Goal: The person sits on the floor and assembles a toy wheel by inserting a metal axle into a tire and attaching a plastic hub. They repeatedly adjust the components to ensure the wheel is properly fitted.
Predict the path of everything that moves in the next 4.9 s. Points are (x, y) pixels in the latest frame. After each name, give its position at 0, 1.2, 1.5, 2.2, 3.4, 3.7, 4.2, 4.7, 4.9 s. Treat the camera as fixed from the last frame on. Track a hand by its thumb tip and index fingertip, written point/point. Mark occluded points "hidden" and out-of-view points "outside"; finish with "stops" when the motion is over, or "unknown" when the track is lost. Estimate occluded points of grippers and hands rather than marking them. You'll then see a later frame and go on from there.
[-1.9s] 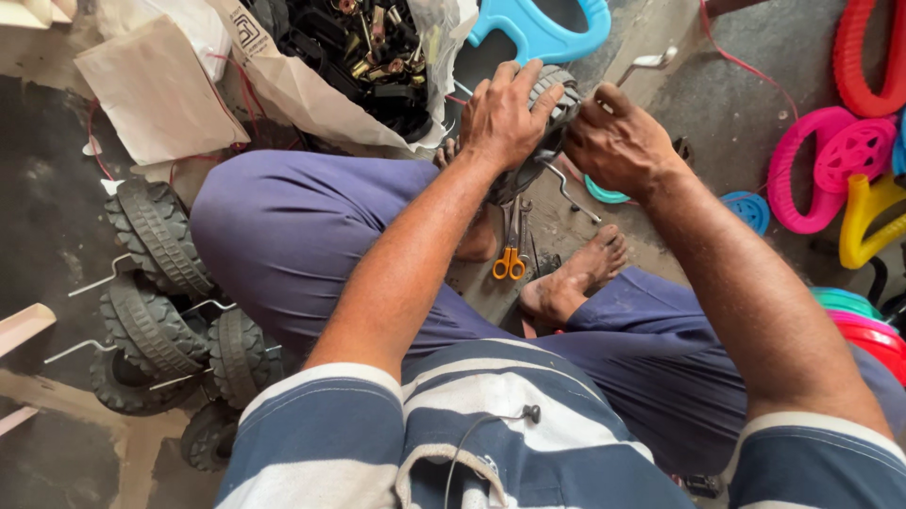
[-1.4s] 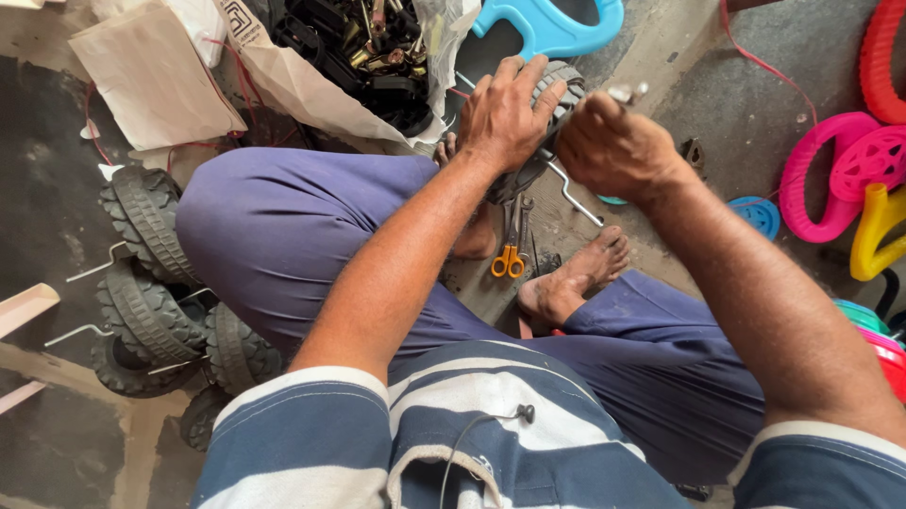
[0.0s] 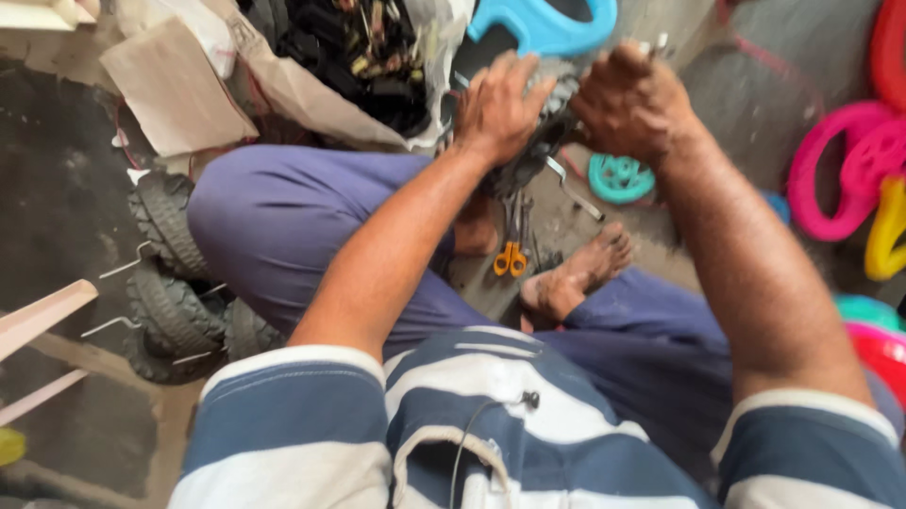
black toy tire: (538, 130) (539, 131) (541, 132) (536, 131) (549, 158) stops
bent metal axle: (563, 181) (561, 187) (560, 188) (558, 186) (583, 194) stops
silver wrench: (648, 52) (661, 59) (668, 55) (668, 56) (545, 267) (552, 254) (558, 236) stops
small black bushing: hidden hidden hidden hidden hidden hidden (657, 223) (663, 206) (652, 206)
left hand: (544, 91)/(530, 63) (548, 96)/(532, 67) (547, 96)/(530, 66) (547, 92)/(531, 66) (584, 79)/(551, 39) (684, 94)/(630, 52) (674, 133)/(693, 75) (666, 124)/(687, 66) (646, 128)/(659, 72)
right hand: (570, 130)/(589, 110) (571, 138)/(607, 114) (572, 146)/(610, 113) (568, 160)/(599, 116) (577, 254)/(585, 255) (579, 263)/(584, 256) (645, 225)/(668, 216) (651, 207)/(660, 203) (630, 210)/(635, 194)

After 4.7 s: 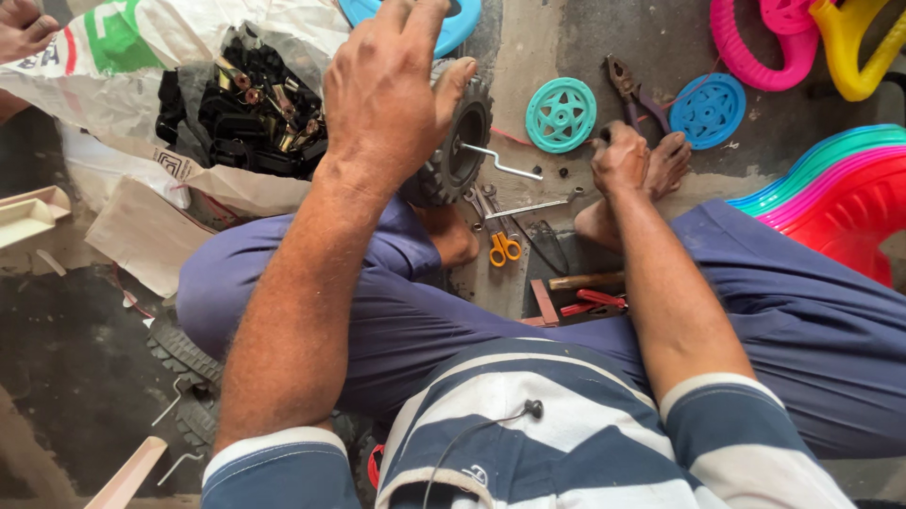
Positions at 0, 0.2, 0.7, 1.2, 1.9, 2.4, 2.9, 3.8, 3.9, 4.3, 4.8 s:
black toy tire: (453, 141) (453, 141) (443, 131) (446, 127) (444, 127) (435, 121) (437, 122) (436, 120) (437, 122) (435, 123) (448, 123)
bent metal axle: (497, 160) (497, 160) (495, 156) (463, 147) (501, 152) (492, 139) (499, 112) (507, 99) (509, 100) (515, 115) (526, 110)
teal plastic hub cap: (561, 115) (561, 115) (561, 115) (561, 115) (561, 115) (542, 117) (599, 87) (493, 100) (492, 99) (492, 107) (476, 118)
small black bushing: (604, 134) (582, 141) (556, 168) (474, 146) hidden hidden hidden hidden hidden hidden hidden
left hand: (470, 67)/(445, 10) (468, 79)/(442, 26) (416, 145)/(404, 96) (409, 124)/(408, 85) (420, 132)/(408, 86) (439, 128)/(383, 68) (447, 111)/(388, 73) (453, 106)/(378, 63) (451, 106)/(379, 66) (453, 111)/(387, 67) (463, 109)/(401, 69)
right hand: (593, 140)/(600, 133) (563, 154)/(561, 137) (541, 180)/(542, 165) (465, 142)/(472, 127) (483, 122)/(491, 115) (554, 161)/(545, 97) (595, 107)/(603, 92) (495, 152)/(502, 98) (498, 149)/(502, 98) (501, 149)/(496, 99) (493, 141)/(489, 108)

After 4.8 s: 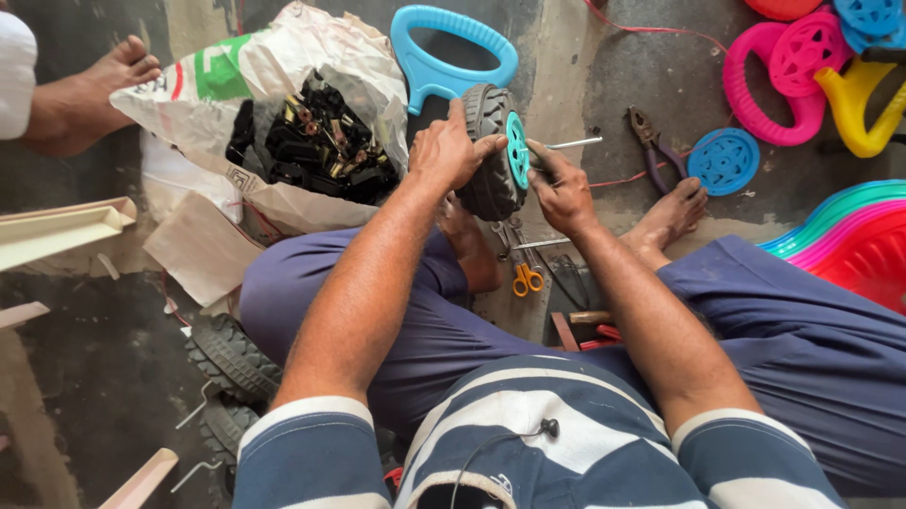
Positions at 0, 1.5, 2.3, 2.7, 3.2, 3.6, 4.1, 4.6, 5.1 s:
black toy tire: (491, 153) (495, 158) (491, 157) (490, 157) (522, 156) (525, 161) (586, 153) (632, 186) (604, 180)
bent metal axle: (562, 144) (556, 153) (551, 158) (553, 159) (587, 155) (590, 160) (669, 147) (758, 179) (709, 167)
teal plastic hub cap: (517, 150) (521, 156) (518, 156) (516, 158) hidden hidden hidden (695, 219) (674, 195)
left hand: (506, 138)/(453, 106) (510, 146)/(461, 113) (509, 149)/(459, 105) (512, 151)/(460, 109) (482, 138)/(477, 111) (481, 167)/(481, 168) (530, 189)/(539, 154) (560, 187)/(555, 185) (530, 191)/(541, 183)
right hand: (530, 171)/(528, 143) (535, 169)/(546, 158) (519, 177)/(523, 146) (519, 172)/(518, 153) (568, 146)/(564, 143) (564, 156)/(564, 144) (625, 144)/(630, 131) (693, 187)/(697, 180) (671, 205)/(686, 177)

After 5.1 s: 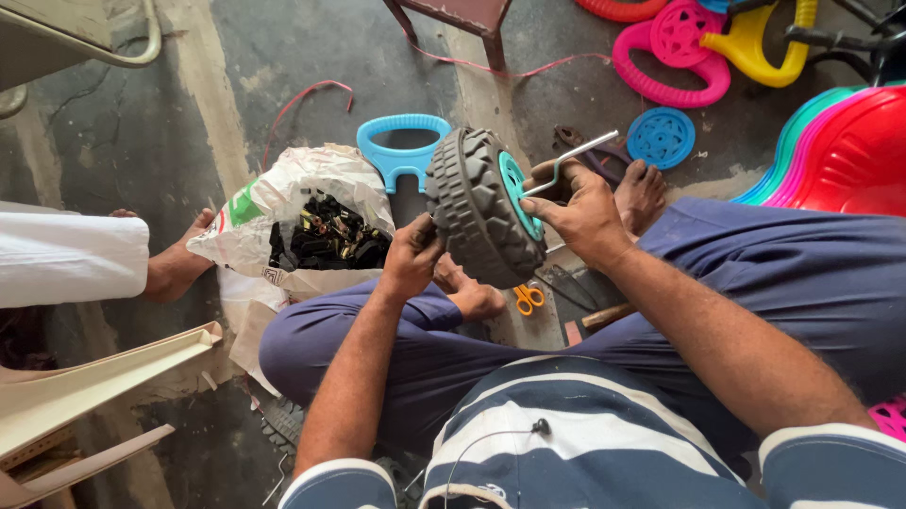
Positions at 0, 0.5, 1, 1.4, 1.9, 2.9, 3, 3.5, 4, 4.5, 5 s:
left hand: (447, 237)/(453, 228) (446, 238)/(455, 228) (453, 240)/(459, 233) (456, 243)/(463, 240) (452, 242)/(459, 232) (455, 234)/(461, 225) (454, 233)/(462, 225) (462, 232)/(466, 231) (467, 241)/(470, 238) (460, 243)/(463, 224) (458, 242)/(461, 225)
right hand: (524, 203)/(531, 179) (508, 227)/(512, 187) (515, 244)/(506, 195) (518, 260)/(511, 193) (522, 266)/(540, 160) (522, 227)/(537, 167) (522, 225)/(534, 171) (521, 224)/(519, 190) (511, 227)/(530, 192) (492, 252)/(523, 195) (492, 252)/(518, 187)

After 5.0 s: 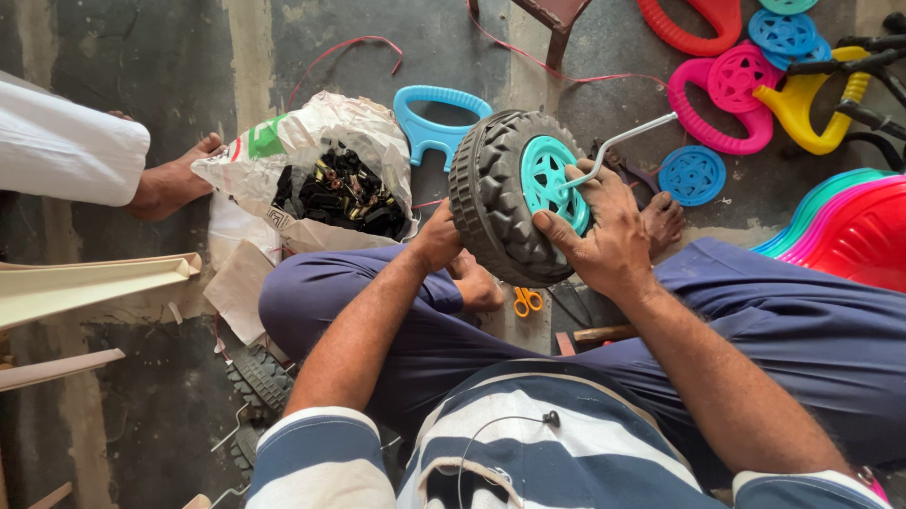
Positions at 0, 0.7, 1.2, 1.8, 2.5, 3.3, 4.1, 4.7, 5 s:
black toy tire: (518, 198) (522, 194) (524, 195) (539, 184) (524, 184) (525, 194) (519, 199) stops
bent metal axle: (603, 148) (601, 151) (600, 155) (584, 156) (565, 154) (570, 176) (564, 181) stops
left hand: (480, 218)/(488, 202) (491, 206)/(495, 203) (490, 204)/(496, 201) (508, 194)/(497, 181) (486, 196)/(488, 185) (481, 214)/(484, 205) (473, 211)/(478, 205) (484, 212)/(482, 205) (484, 209)/(484, 202)
right hand: (538, 221)/(573, 171) (563, 199)/(559, 174) (579, 184)/(577, 173) (578, 179)/(565, 179) (560, 176)/(556, 167) (561, 191)/(555, 188) (555, 198)/(550, 193) (559, 200)/(552, 195) (557, 200)/(546, 201)

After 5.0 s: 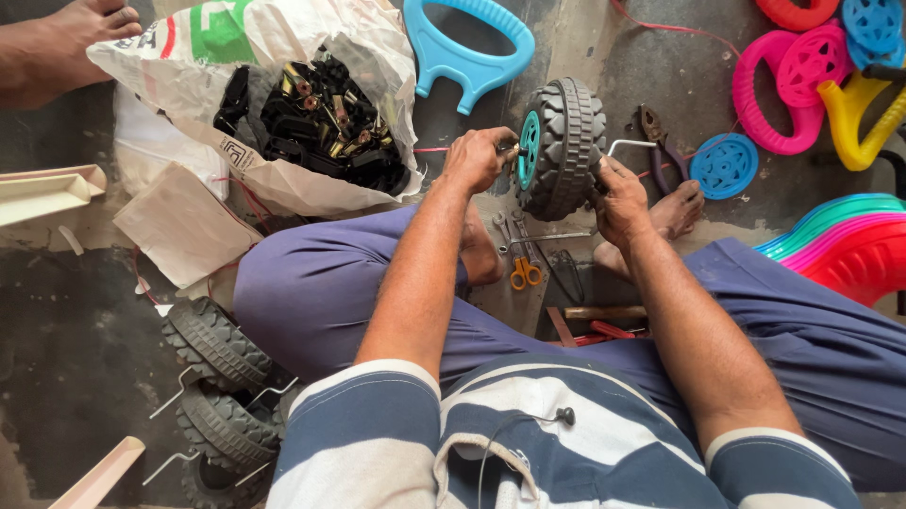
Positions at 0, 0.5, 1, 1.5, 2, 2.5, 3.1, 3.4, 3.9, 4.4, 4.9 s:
black toy tire: (559, 150) (554, 153) (553, 154) (525, 143) (528, 146) (531, 147) (546, 161) (547, 165) (547, 155) (558, 158) (555, 158)
bent metal axle: (617, 143) (614, 147) (618, 150) (596, 141) (596, 145) (599, 145) (585, 179) (585, 186) (588, 168) (601, 163) (615, 158)
teal plastic hub cap: hidden hidden (584, 158) (556, 151) (559, 154) (560, 155) (577, 173) (575, 178) (576, 162) (591, 163) (586, 163)
left hand: (518, 150)/(516, 140) (513, 154)/(510, 142) (514, 153)/(512, 140) (487, 147)/(485, 130) (492, 146)/(489, 132) (489, 151)/(490, 134) (509, 151)/(507, 137) stops
right hand: (601, 158)/(584, 153) (641, 160)/(642, 161) (596, 218)/(590, 209) (596, 214)/(592, 193) (637, 164)/(641, 154) (635, 150)/(638, 136) (609, 181)/(602, 174) (599, 192)/(597, 180) (591, 180)/(597, 163) (594, 177)/(594, 167) (605, 204)/(612, 188)

